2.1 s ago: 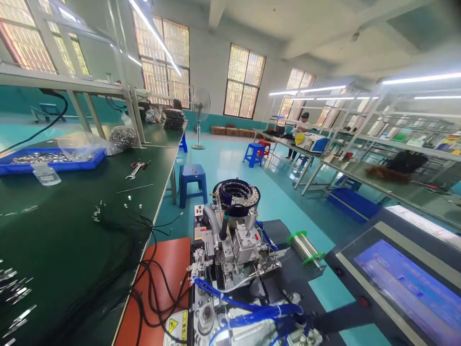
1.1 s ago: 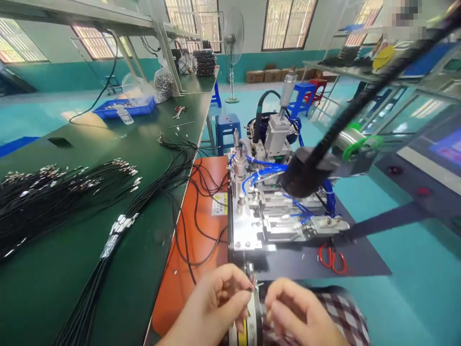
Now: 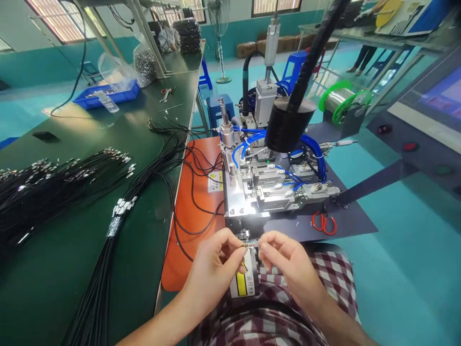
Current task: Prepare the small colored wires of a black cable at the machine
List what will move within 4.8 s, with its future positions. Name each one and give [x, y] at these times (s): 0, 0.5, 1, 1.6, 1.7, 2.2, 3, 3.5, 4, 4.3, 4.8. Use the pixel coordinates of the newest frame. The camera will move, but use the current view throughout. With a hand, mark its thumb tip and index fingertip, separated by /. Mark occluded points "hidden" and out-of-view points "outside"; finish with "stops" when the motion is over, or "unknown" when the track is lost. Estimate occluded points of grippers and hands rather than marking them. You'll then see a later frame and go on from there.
black cable with small colored wires: [249, 246] [249, 245] [246, 242] [243, 241] [244, 241] [246, 241] [247, 242] [249, 233] stops
left hand: [249, 248]/[239, 255] [254, 247]/[241, 252] [248, 243]/[245, 243] [246, 242]/[239, 246] [246, 241]/[240, 247] [245, 241]/[240, 248] [243, 245]/[246, 244] [236, 240]/[248, 233] stops
right hand: [259, 244]/[259, 250] [253, 243]/[252, 248] [247, 244]/[249, 254] [243, 246]/[245, 257] [244, 248]/[244, 258] [251, 241]/[251, 245] [251, 241]/[256, 251] [253, 232]/[257, 241] stops

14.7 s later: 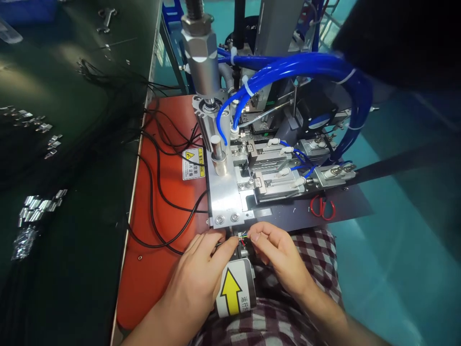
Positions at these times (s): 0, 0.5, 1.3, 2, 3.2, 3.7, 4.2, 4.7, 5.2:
right hand: [250, 233]/[249, 240] [246, 234]/[246, 241] [254, 242]/[251, 238] [248, 233]/[248, 240] [249, 232]/[248, 240] [250, 232]/[248, 239] [245, 232]/[244, 239] [246, 242]/[248, 242] [246, 236]/[249, 243]

